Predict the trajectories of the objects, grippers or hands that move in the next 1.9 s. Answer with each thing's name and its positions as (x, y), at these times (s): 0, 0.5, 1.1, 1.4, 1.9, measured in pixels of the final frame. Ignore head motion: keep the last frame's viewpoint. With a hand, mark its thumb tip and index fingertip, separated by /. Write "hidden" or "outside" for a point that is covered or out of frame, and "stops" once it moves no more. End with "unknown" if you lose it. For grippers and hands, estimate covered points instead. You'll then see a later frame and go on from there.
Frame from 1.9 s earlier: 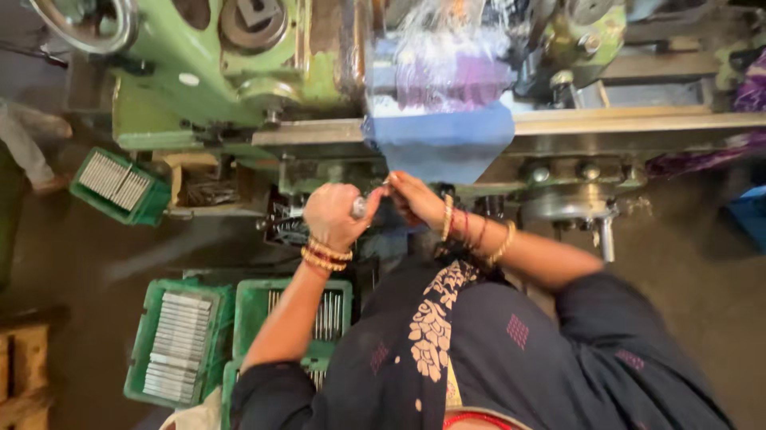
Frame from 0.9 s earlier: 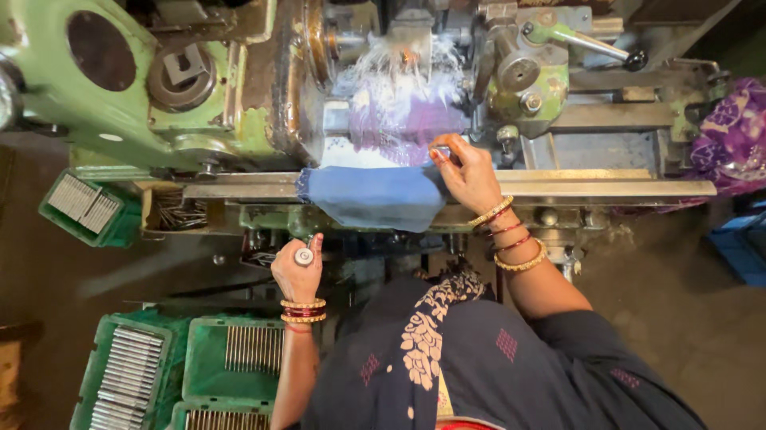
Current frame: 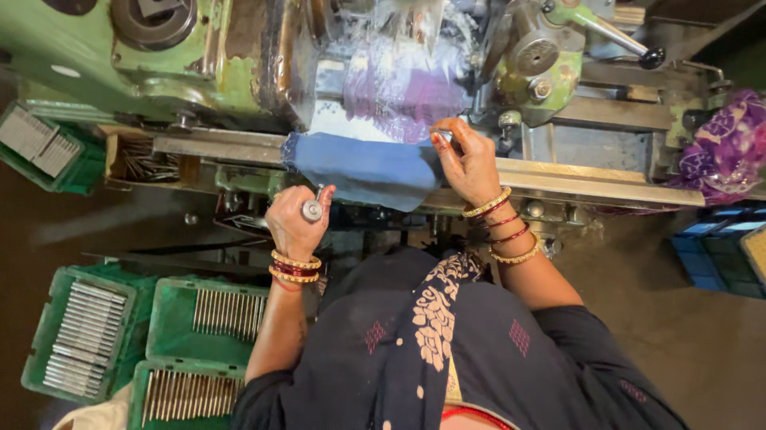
steel shaft with collar: (312, 210) (318, 213) (321, 214) (339, 201) (427, 33)
left hand: (332, 187)/(308, 209) (337, 189)/(313, 213) (339, 193)/(315, 214) (365, 179)/(337, 198) outside
right hand: (436, 135)/(436, 131) (441, 135)/(441, 130) (441, 139)/(441, 133) (441, 134)/(438, 129) (697, 5)/outside

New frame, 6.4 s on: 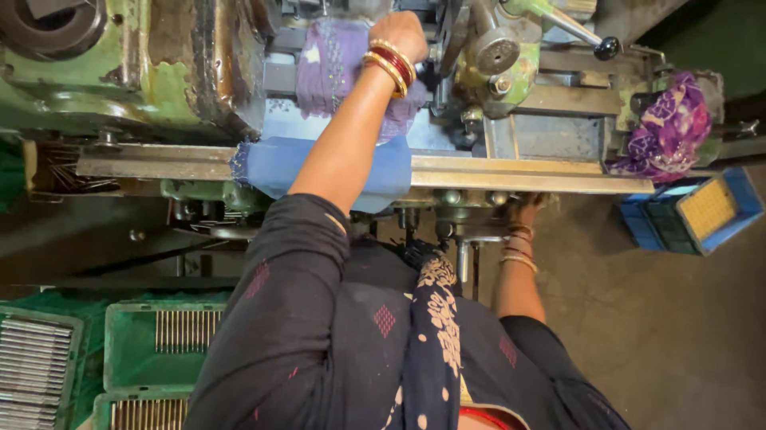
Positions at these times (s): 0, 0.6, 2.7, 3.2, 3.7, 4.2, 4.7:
steel shaft with collar: hidden hidden hidden hidden hidden (200, 271) (183, 266)
left hand: (414, 38)/(408, 35) (78, 200)/(90, 171) unknown
right hand: (554, 182)/(564, 167) (378, 228)/(372, 222) (234, 213)/(239, 213) (252, 178)/(253, 172) (239, 223)/(252, 227) (232, 232)/(233, 246) (205, 236)/(216, 245)

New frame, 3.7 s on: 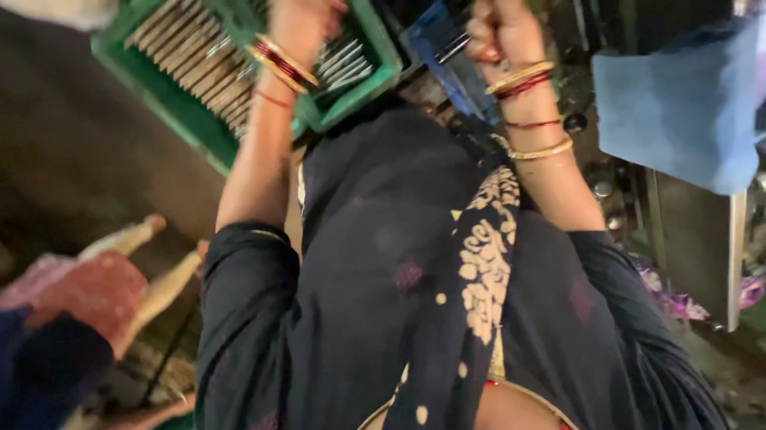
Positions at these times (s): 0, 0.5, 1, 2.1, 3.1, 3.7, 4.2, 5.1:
steel shaft with collar: hidden outside outside (664, 14) outside outside outside outside
small metal tool: hidden hidden hidden (698, 148) (749, 132) (757, 133) (755, 134) outside
left hand: outside outside outside (708, 13)/outside (737, 3)/outside outside (735, 2)/outside outside
right hand: outside/(496, 5) outside outside (690, 149)/(695, 144) (715, 157)/(742, 142) (718, 162)/(761, 143) (724, 162)/(761, 144) outside

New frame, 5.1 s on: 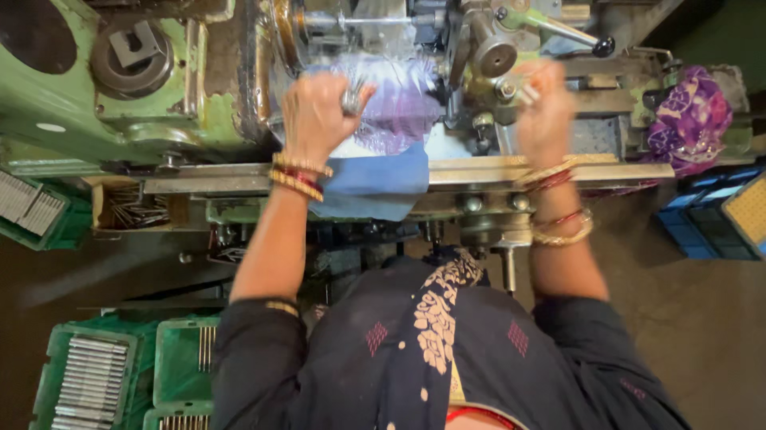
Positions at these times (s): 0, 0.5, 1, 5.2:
steel shaft with collar: (381, 20) (381, 20) (381, 20) (338, 73)
steel shaft with collar: (352, 100) (399, 60) (395, 45) hidden
left hand: (371, 89)/(341, 101) (379, 1)/(385, 7) outside/(381, 3) (364, 83)/(340, 66)
right hand: (533, 89)/(522, 77) (605, 41)/(600, 26) (599, 55)/(595, 36) (544, 201)/(540, 193)

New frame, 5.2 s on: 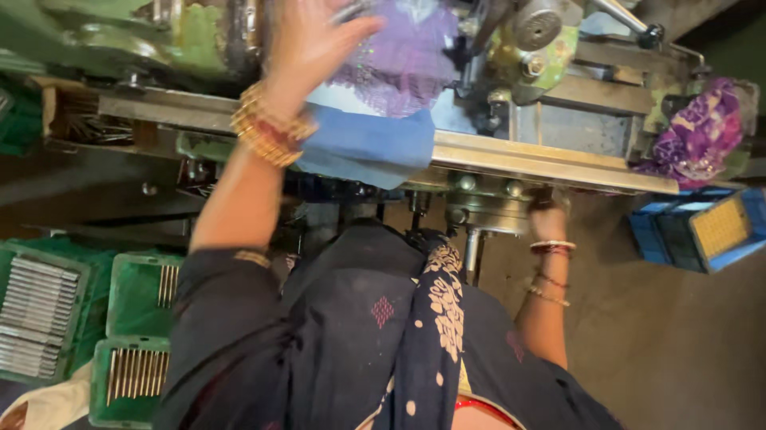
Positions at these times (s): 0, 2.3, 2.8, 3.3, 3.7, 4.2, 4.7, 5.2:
steel shaft with collar: hidden hidden (237, 356) (229, 286) (218, 201) (225, 196) (275, 220) (367, 87)
right hand: (532, 191)/(530, 182) (283, 128)/(288, 126) (280, 126)/(278, 123) (248, 157)/(262, 165) (235, 168)/(240, 181) (253, 180)/(262, 193) (298, 186)/(309, 212) (446, 89)/(451, 82)

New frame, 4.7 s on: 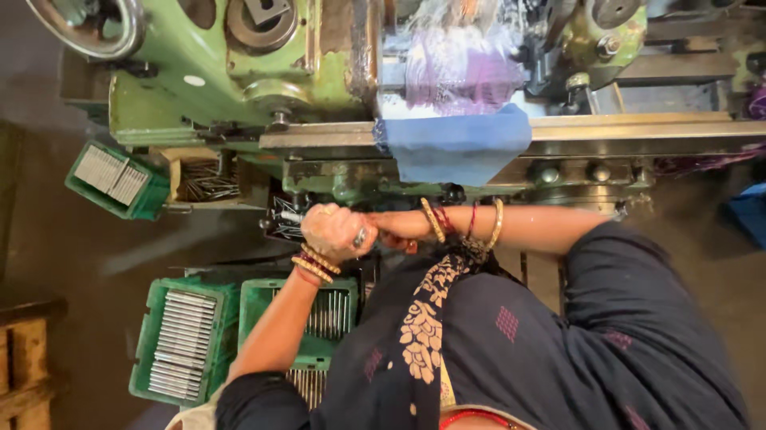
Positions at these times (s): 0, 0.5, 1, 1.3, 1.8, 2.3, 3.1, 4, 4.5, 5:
steel shaft with collar: (358, 238) (420, 116) (431, 106) (432, 105) (435, 103) (438, 99) (442, 99) (458, 23) outside (485, 3)
left hand: (370, 211)/(353, 227) (432, 104)/(413, 114) (444, 99)/(424, 103) (444, 99)/(425, 102) (447, 99)/(427, 100) (440, 99)/(430, 98) (437, 101)/(432, 97) unknown
right hand: (367, 212)/(380, 234) (488, 104)/(492, 98) (490, 107)/(490, 98) (491, 108)/(489, 101) (490, 104)/(492, 97) (491, 101)/(495, 94) (494, 100)/(497, 93) outside (709, 0)/outside (708, 6)/outside

